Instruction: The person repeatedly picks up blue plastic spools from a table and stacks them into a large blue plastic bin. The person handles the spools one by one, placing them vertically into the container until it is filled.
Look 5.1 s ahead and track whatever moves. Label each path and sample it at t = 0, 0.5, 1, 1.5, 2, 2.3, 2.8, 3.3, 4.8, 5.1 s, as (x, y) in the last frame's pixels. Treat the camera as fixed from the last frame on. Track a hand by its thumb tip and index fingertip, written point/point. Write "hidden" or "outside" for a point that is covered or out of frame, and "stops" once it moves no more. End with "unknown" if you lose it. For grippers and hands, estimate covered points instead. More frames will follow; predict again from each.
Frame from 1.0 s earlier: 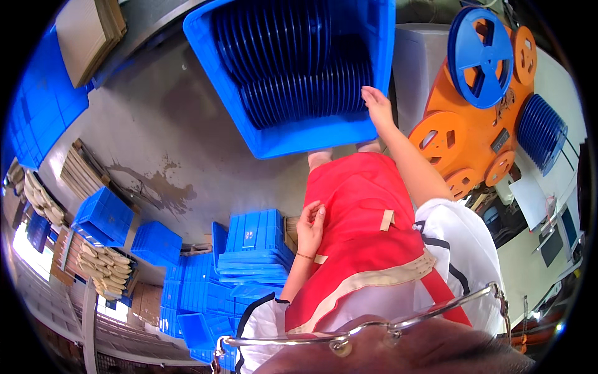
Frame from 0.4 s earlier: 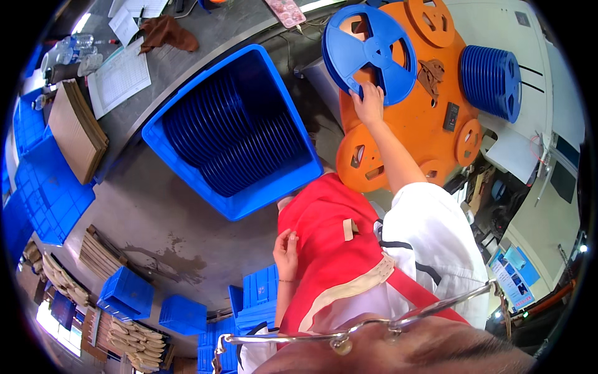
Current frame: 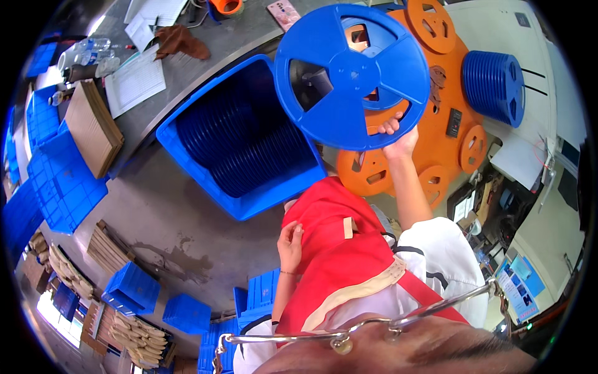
blue plastic spool: (353, 76) (288, 121) (258, 135) hidden hidden hidden hidden hidden hidden hidden
blue plastic spool: (374, 62) (374, 62) (374, 62) (374, 62) (360, 70) (301, 108) (269, 120) (271, 126) hidden hidden
left hand: (298, 228)/(297, 223) (298, 237)/(297, 232) (286, 247)/(286, 243) (277, 249)/(278, 245) (280, 243)/(281, 239) (283, 241)/(283, 237) (280, 247)/(280, 243) (269, 246)/(270, 241) outside outside
right hand: (415, 114)/(401, 116) (323, 122)/(314, 136) (280, 132)/(275, 144) (306, 110)/(322, 94) (383, 117)/(371, 107) (367, 121)/(349, 121) (291, 121)/(282, 126) (281, 137)/(287, 129) (364, 258)/(362, 256) (349, 262)/(343, 260)

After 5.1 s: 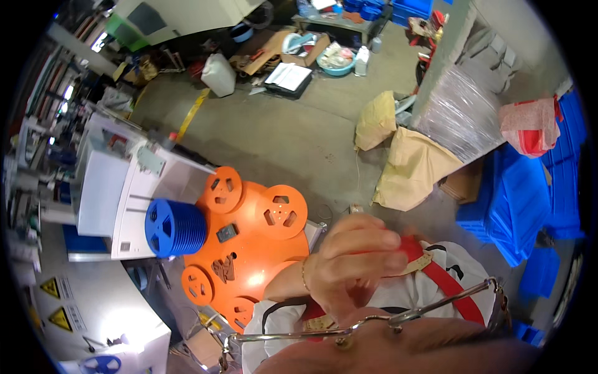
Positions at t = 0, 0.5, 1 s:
left hand: (377, 289)/(383, 314) (361, 54)/(362, 42) outside
right hand: (394, 224)/(396, 229) (400, 156)/(399, 161) (377, 131)/(378, 133)

